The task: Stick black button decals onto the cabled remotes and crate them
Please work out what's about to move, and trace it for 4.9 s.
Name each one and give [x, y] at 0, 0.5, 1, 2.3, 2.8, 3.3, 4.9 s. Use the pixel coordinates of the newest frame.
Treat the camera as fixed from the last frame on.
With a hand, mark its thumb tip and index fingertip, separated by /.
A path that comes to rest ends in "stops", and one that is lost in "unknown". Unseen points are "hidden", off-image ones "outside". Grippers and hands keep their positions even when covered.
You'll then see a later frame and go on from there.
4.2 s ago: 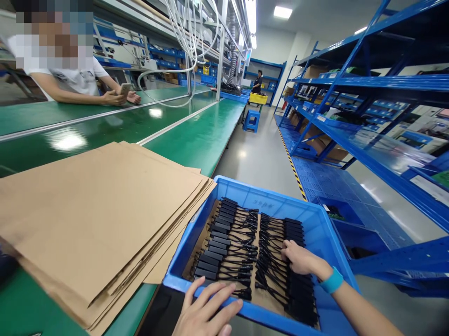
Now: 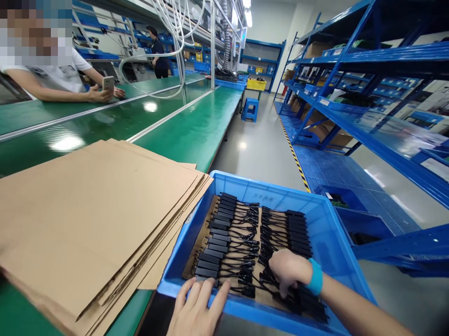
right hand: [285, 289]/[285, 291] [305, 296]/[291, 299] [303, 287]/[288, 287] [305, 276]/[291, 273] [295, 265]/[283, 253] [297, 261]/[285, 252] [260, 243]/[250, 239]

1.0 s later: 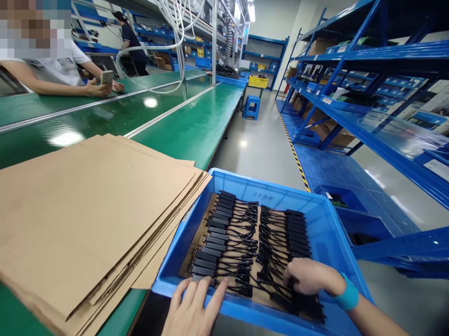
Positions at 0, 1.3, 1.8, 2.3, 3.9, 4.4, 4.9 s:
left hand: [210, 306]/[226, 279] [219, 307]/[226, 280] [216, 313]/[226, 281] [216, 313]/[227, 280] unknown
right hand: [301, 286]/[285, 286] [303, 276]/[288, 273] [293, 264]/[281, 252] [294, 261]/[283, 251] [258, 242]/[248, 238] unknown

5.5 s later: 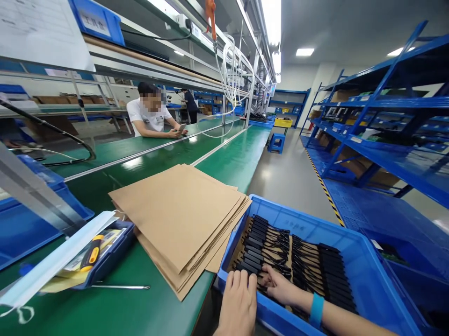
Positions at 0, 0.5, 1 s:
left hand: [251, 300]/[253, 278] [254, 297]/[254, 274] [253, 289]/[254, 275]
right hand: [270, 293]/[258, 271] [275, 292]/[261, 273] [270, 267]/[260, 257]

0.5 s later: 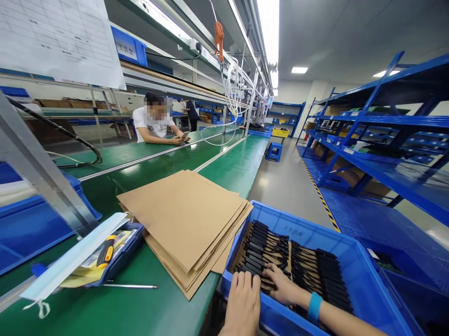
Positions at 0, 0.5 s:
right hand: [277, 296]/[262, 278] [271, 272]/[261, 262]

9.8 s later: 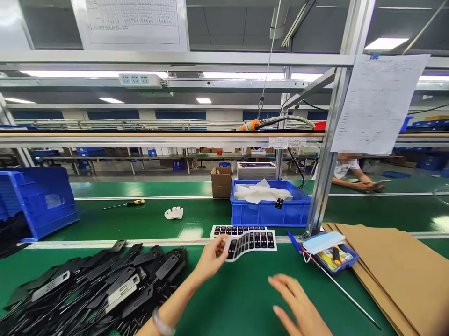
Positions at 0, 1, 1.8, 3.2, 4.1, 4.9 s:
sheet of black button decals with white backing: [251, 243] [264, 295] [265, 306] [269, 310] hidden hidden
left hand: [224, 252]/[229, 242] [224, 308]/[231, 307] [230, 323]/[231, 325] [233, 319]/[230, 322] unknown
right hand: [272, 296]/[264, 270] [245, 305]/[240, 314] [245, 323]/[240, 330] [251, 315]/[248, 328] unknown

